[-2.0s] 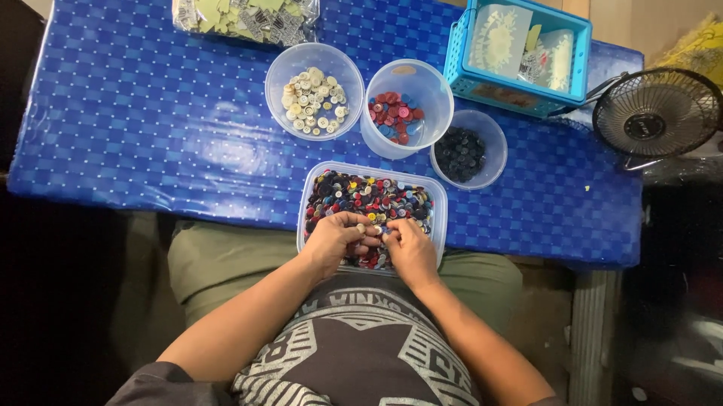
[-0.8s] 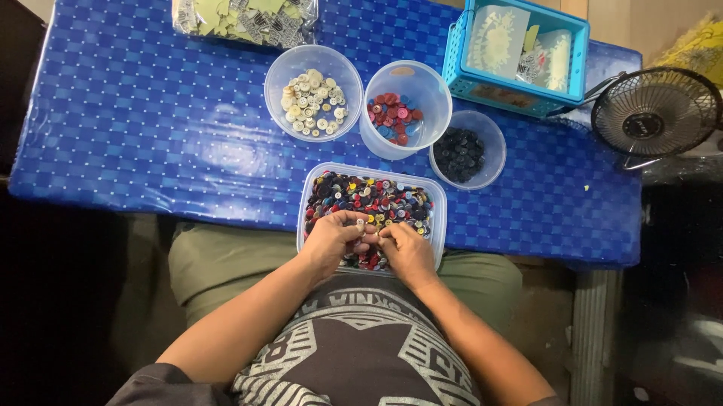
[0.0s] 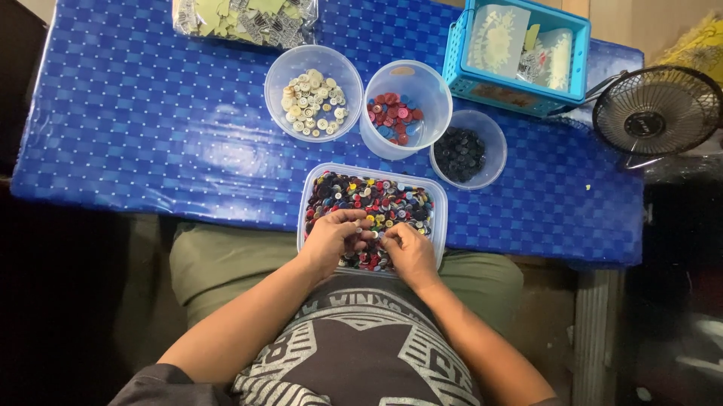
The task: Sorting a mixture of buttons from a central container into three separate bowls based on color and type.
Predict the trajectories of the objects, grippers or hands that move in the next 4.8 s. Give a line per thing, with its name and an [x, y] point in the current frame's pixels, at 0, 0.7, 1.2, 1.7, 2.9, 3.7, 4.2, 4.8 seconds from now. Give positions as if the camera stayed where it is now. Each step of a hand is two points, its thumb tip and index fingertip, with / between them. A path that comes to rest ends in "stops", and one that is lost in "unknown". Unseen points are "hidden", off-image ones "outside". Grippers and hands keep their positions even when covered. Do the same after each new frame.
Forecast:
small white button: hidden hidden hidden hidden hidden hidden [376, 212] [348, 135]
left hand: [358, 223]/[363, 213] [359, 234]/[364, 219] [361, 224]/[367, 223] [343, 199]/[369, 206] [341, 205]/[373, 214] [343, 206]/[376, 219] [334, 200]/[364, 212] [333, 202]/[363, 213]
right hand: [384, 238]/[387, 238] [389, 234]/[389, 233] [388, 235]/[387, 232] [382, 231]/[378, 227] [358, 236]/[360, 234] [366, 220]/[373, 228] [371, 211]/[376, 218] [365, 160]/[364, 145]

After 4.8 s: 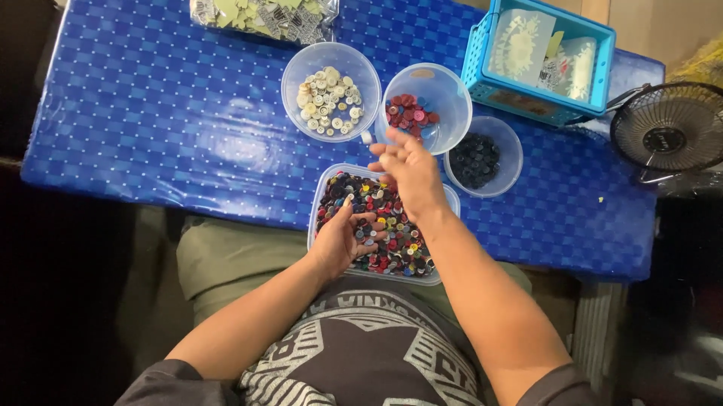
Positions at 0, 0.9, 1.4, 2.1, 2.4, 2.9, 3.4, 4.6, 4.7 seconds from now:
clear bowl of white buttons: [331, 91] [331, 91] [331, 91] [331, 91] [331, 91] [329, 91] [329, 112] stops
clear bowl of black buttons: [483, 157] [483, 157] [483, 157] [483, 157] [483, 157] [483, 157] [483, 157] [480, 171] [481, 171]
small white button: hidden [389, 236] [390, 229] [391, 220] [379, 187] hidden hidden hidden hidden
left hand: [346, 202]/[375, 214] [358, 204]/[373, 210] [357, 205]/[378, 210] [362, 206]/[379, 213] [369, 213]/[380, 213] [361, 217]/[369, 217] [361, 214]/[369, 215] [362, 213]/[365, 211] [362, 219]/[366, 211]
right hand: [383, 163]/[382, 148] [389, 236]/[386, 229] [369, 239]/[377, 242] [397, 217]/[399, 215] [382, 183]/[380, 181] [342, 155]/[344, 128] [342, 166]/[353, 146] [430, 218]/[451, 193] [416, 231]/[423, 211]

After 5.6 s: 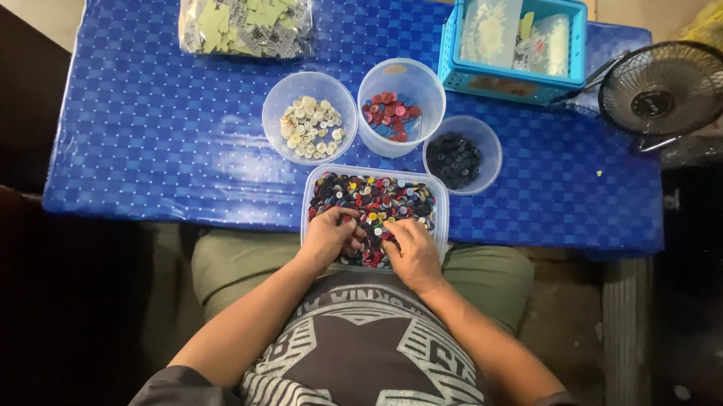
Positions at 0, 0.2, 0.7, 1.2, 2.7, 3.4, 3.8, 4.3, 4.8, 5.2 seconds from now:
cream button: hidden hidden [385, 236] [380, 235] [372, 240] [378, 238] [317, 144] hidden hidden hidden
left hand: [354, 221]/[358, 213] [352, 210]/[360, 218] [361, 221]/[360, 215] [380, 236]/[383, 226] [371, 239]/[372, 240] [374, 243]/[373, 242] [317, 143]/[315, 143] [329, 199]/[328, 196] [338, 217]/[340, 215] [365, 217]/[367, 213]
right hand: [383, 240]/[384, 225] [379, 242]/[379, 227] [382, 233]/[385, 233] [378, 238]/[375, 231] [370, 244]/[374, 245] [380, 234]/[377, 245] [388, 231]/[382, 234] [393, 230]/[387, 226] stops

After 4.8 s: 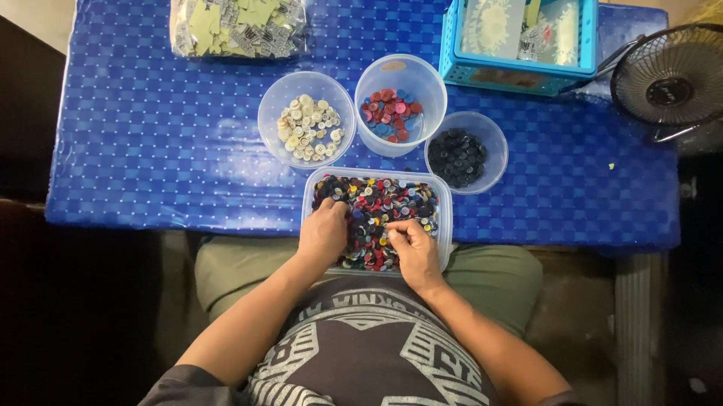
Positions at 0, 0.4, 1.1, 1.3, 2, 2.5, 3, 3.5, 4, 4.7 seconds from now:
left hand: [340, 220]/[342, 217] [366, 220]/[368, 215] [365, 224]/[368, 224] [369, 226]/[372, 227] [364, 228]/[371, 222] [370, 240]/[381, 227] [356, 224]/[361, 214] [364, 244]/[361, 227] [353, 222]/[354, 218] [354, 215]/[358, 219]
right hand: [393, 233]/[389, 228] [391, 233]/[387, 228] [390, 235]/[387, 230] [383, 239]/[382, 232] [458, 184]/[468, 168] [378, 234]/[381, 226] [471, 176]/[480, 163] [382, 241]/[382, 226] [389, 239]/[388, 235] [404, 229]/[397, 223]

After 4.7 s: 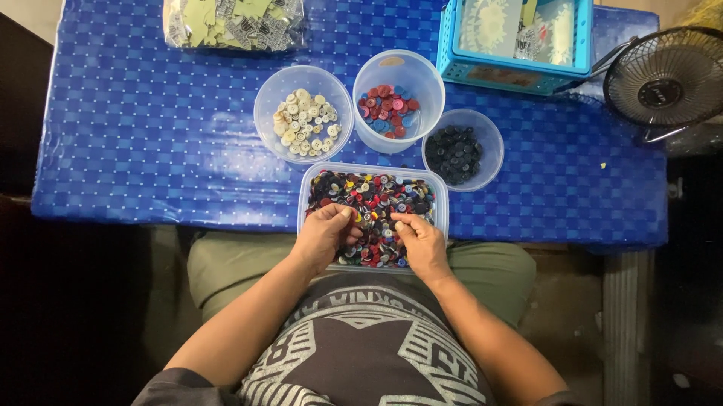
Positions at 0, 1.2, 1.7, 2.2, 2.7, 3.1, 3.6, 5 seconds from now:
left hand: [348, 210]/[353, 214] [351, 208]/[353, 214] [352, 209]/[353, 216] [354, 217]/[353, 221] [359, 220]/[357, 219] [359, 216]/[358, 219] [357, 212]/[357, 214] [363, 228]/[358, 221]
right hand: [399, 225]/[391, 219] [399, 226]/[396, 220] [400, 226]/[398, 217] [393, 225]/[394, 217] [394, 225]/[392, 215] [394, 226]/[391, 219] [395, 221]/[392, 216] [403, 208]/[404, 212]

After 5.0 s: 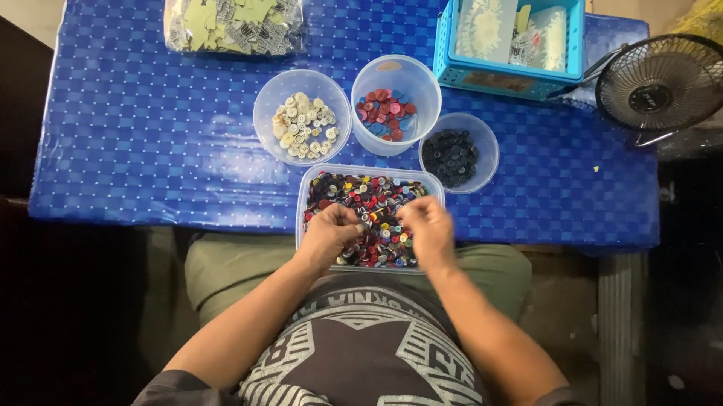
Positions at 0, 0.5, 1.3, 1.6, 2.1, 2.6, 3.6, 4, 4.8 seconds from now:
left hand: [362, 230]/[357, 223] [366, 228]/[365, 218] [358, 234]/[364, 220] [360, 238]/[362, 222] [349, 226]/[354, 213] [349, 220]/[355, 211] [366, 240]/[374, 220] [352, 211]/[338, 184] [366, 226]/[373, 213]
right hand: [401, 210]/[402, 213] [386, 214]/[384, 205] [476, 173]/[482, 165] [408, 215]/[407, 202] [394, 227]/[396, 214] [397, 225]/[403, 207] [393, 230]/[396, 208] stops

